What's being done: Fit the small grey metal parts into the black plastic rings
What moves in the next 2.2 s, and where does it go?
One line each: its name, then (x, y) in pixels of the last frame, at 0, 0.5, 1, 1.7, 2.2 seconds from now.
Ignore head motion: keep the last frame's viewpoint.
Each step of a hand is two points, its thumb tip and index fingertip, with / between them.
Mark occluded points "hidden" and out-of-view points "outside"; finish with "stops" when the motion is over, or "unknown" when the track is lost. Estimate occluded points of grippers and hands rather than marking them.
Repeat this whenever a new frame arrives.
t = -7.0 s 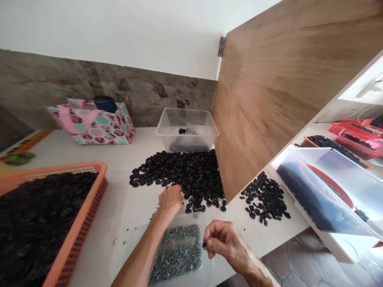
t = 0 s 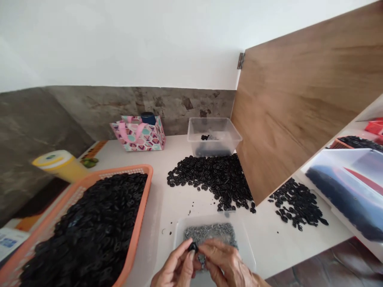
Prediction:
right hand: (207, 258)/(194, 249) (195, 191)/(196, 187) unknown

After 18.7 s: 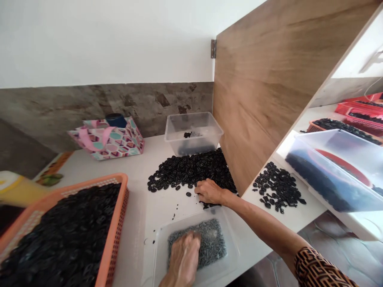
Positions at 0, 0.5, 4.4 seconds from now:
black plastic ring: hidden (204, 211) (219, 225)
left hand: (190, 243)/(201, 250) (198, 235)/(198, 230) (193, 193)/(190, 191)
right hand: (201, 196)/(200, 199) (203, 211)/(203, 211) (221, 223)/(219, 232)

